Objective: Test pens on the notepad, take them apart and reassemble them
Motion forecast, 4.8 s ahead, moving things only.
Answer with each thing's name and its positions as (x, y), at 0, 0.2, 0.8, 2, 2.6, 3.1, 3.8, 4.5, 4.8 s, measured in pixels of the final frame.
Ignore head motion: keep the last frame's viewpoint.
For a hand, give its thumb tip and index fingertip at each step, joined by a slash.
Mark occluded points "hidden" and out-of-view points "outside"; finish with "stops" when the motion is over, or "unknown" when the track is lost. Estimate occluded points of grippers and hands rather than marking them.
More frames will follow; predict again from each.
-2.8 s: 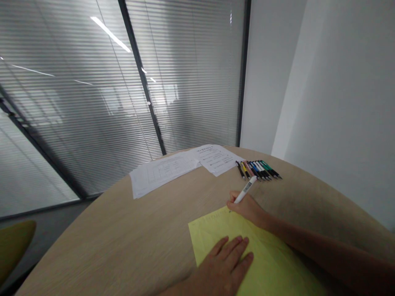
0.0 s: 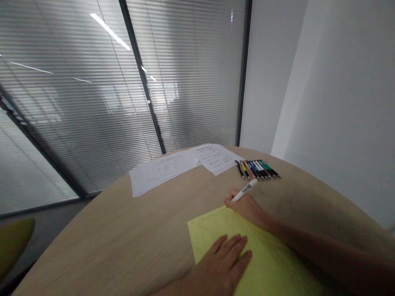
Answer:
white pen: (244, 191) (244, 191) (244, 191) (245, 190) (244, 189) (244, 190) (250, 189) (247, 196) (246, 199)
yellow notepad sheet: (246, 256) (246, 256) (246, 256) (246, 256) (246, 256) (246, 256) (246, 256) (242, 249) (241, 250)

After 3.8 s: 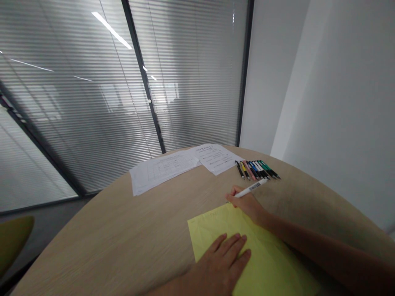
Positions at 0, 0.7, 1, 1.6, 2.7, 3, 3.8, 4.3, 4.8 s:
white pen: (249, 189) (247, 196) (245, 198) (234, 224) (246, 199) (246, 179) (258, 179) (257, 184) (259, 187)
left hand: (245, 291)/(250, 255) (242, 281)/(250, 260) (247, 286)/(249, 257) (244, 261)/(229, 266) (225, 238)/(214, 260) (202, 204)/(193, 219) (191, 203)/(187, 190) stops

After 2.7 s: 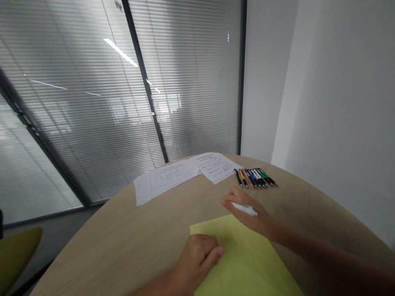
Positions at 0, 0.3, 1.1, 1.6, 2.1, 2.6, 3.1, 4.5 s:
white pen: (243, 208) (243, 188) (253, 188) (254, 193) (256, 196) (254, 193) (260, 176) hidden
left hand: (221, 246)/(212, 268) (201, 213)/(193, 228) (192, 212)/(189, 199) (193, 213)/(188, 200) stops
right hand: (224, 201)/(224, 206) (231, 186)/(228, 184) (249, 163)/(256, 182) (251, 162)/(256, 182) (248, 168)/(258, 182) (247, 166)/(251, 182) (256, 176)/(253, 169) (229, 175)/(230, 172)

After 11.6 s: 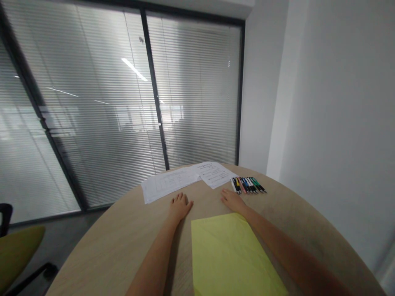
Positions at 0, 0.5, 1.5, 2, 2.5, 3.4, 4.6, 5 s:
bunch of assorted pens: (248, 185) (248, 185) hidden hidden (247, 187) hidden (245, 239) (233, 252)
left hand: (191, 201)/(187, 196) (191, 201)/(186, 196) (192, 201)/(186, 198) (192, 202)/(186, 198) (192, 202)/(187, 198) (192, 201)/(187, 198) (200, 186)/(200, 187) (218, 276)/(216, 260)

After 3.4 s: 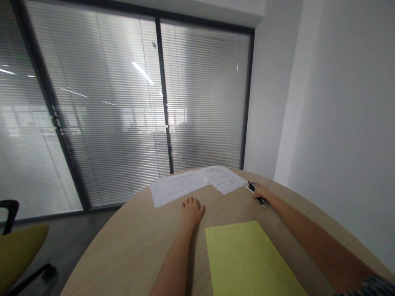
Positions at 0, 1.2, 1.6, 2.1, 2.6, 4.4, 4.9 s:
yellow notepad sheet: (248, 260) (248, 260) (248, 260) (248, 260) (183, 246) (206, 264) (219, 267)
bunch of assorted pens: hidden (267, 247) (254, 260) (215, 255) (189, 243) hidden hidden
left hand: (203, 205)/(196, 202) (213, 190)/(212, 191) (240, 292)/(235, 272) outside/(195, 286) (163, 278)/(164, 256) outside/(193, 282) unknown

